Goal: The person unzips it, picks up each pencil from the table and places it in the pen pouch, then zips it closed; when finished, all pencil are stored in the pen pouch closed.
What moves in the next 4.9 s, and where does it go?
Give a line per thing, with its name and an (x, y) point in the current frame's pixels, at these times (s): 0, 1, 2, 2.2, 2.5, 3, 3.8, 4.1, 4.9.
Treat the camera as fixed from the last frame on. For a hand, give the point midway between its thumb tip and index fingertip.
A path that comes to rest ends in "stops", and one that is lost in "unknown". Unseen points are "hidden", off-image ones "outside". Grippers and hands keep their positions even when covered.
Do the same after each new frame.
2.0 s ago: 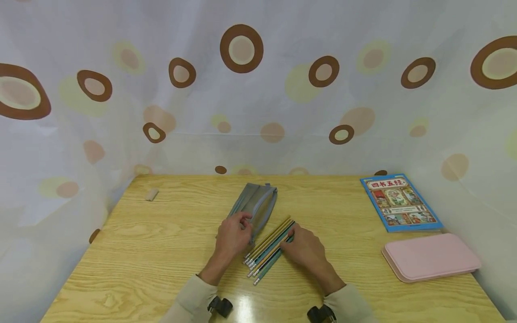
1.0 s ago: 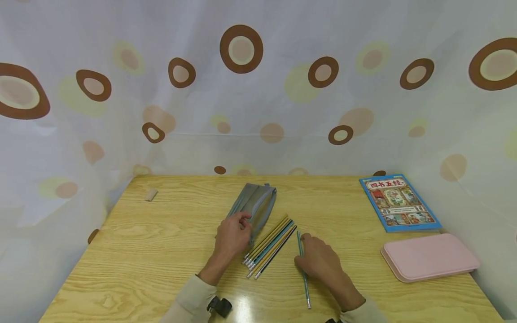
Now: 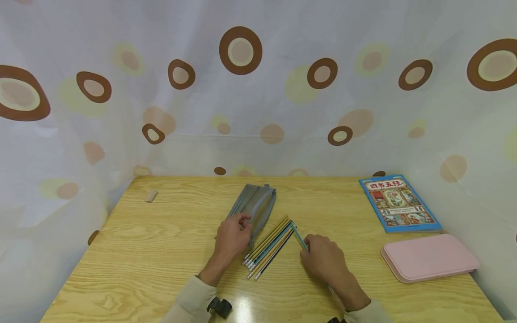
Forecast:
green pencil: (308, 253) (283, 229) (266, 217) (262, 218) hidden hidden hidden hidden hidden
right hand: (309, 246) (288, 210) (275, 202) (273, 200) (271, 201) (279, 209) (290, 231) (292, 237) (289, 239)

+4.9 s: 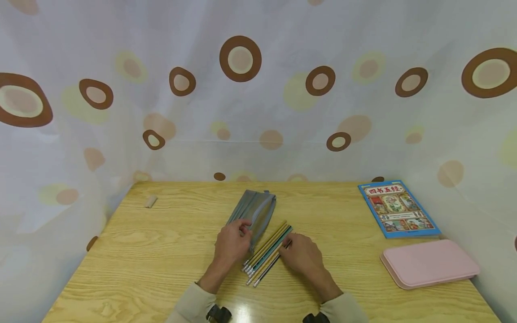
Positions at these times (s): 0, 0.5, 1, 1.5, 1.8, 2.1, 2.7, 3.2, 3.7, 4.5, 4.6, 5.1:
black pencil: (272, 263) (282, 272) (288, 275) (301, 273) (305, 267) (304, 258) (289, 247) (275, 232) (264, 224) hidden hidden hidden
right hand: (289, 245) (291, 248) (297, 247) (302, 255) (305, 254) (304, 237) (294, 224) (281, 212) (275, 205) (270, 205) (271, 206) (282, 220)

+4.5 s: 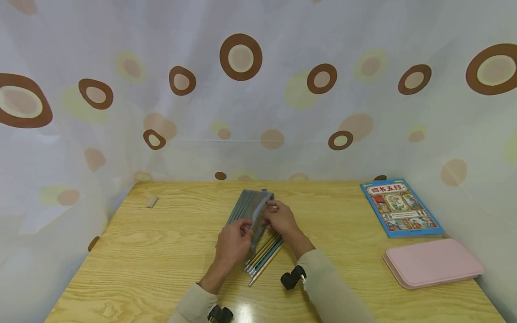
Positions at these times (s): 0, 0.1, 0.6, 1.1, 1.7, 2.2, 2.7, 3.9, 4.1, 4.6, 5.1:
yellow pencil: (269, 260) (269, 260) (269, 260) (269, 260) (271, 262) (291, 269) (298, 270) (296, 245) (291, 238) (273, 229) (267, 226)
right hand: (271, 205) (272, 205) (283, 220) (287, 231) (289, 234) (295, 237) (300, 246) (299, 224) (295, 216) (280, 209) (277, 207)

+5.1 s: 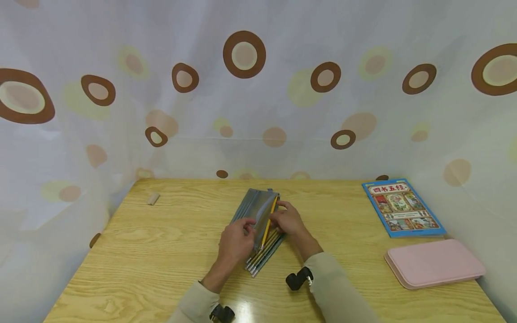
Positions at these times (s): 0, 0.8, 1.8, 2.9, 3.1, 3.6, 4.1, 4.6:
green pencil: (272, 253) (272, 253) (272, 253) (272, 253) (275, 257) (284, 259) (299, 258) (299, 253)
right hand: (279, 206) (276, 205) (287, 224) (288, 230) (288, 232) (292, 233) (301, 233) (300, 226)

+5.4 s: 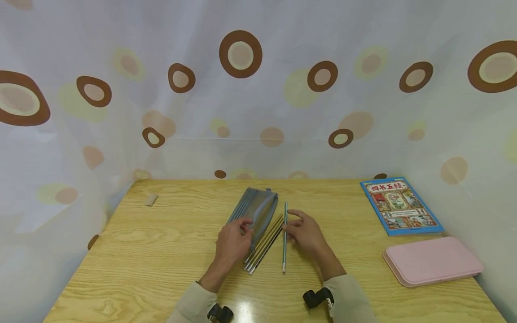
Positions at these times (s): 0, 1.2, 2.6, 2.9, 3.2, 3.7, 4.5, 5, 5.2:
green pencil: (285, 238) (263, 223) hidden hidden hidden hidden hidden hidden hidden
black pencil: (269, 248) (269, 248) (269, 248) (269, 248) (269, 248) (272, 252) (288, 255) (295, 247) (298, 245)
right hand: (290, 215) (277, 202) (279, 211) (284, 215) (284, 222) (282, 227) (292, 231) (295, 229) (295, 227)

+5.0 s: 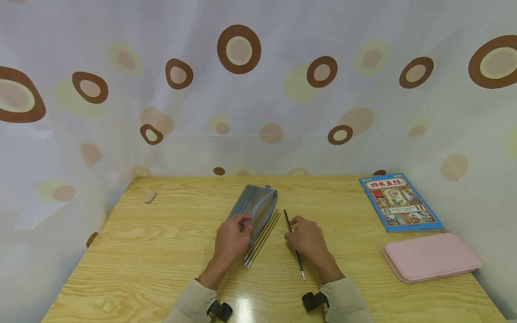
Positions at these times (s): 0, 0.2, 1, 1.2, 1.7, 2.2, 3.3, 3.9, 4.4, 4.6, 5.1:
black pencil: (294, 244) (297, 242) (285, 225) (281, 222) (264, 223) (260, 221) hidden hidden hidden hidden hidden
yellow pencil: (264, 240) (264, 240) (264, 240) (264, 240) (264, 240) (264, 240) (264, 240) (265, 244) (279, 249) (281, 249) (290, 244)
right hand: (294, 226) (295, 224) (295, 206) (291, 203) (277, 201) (275, 198) (278, 218) (278, 222) (285, 224) (287, 224) (290, 233)

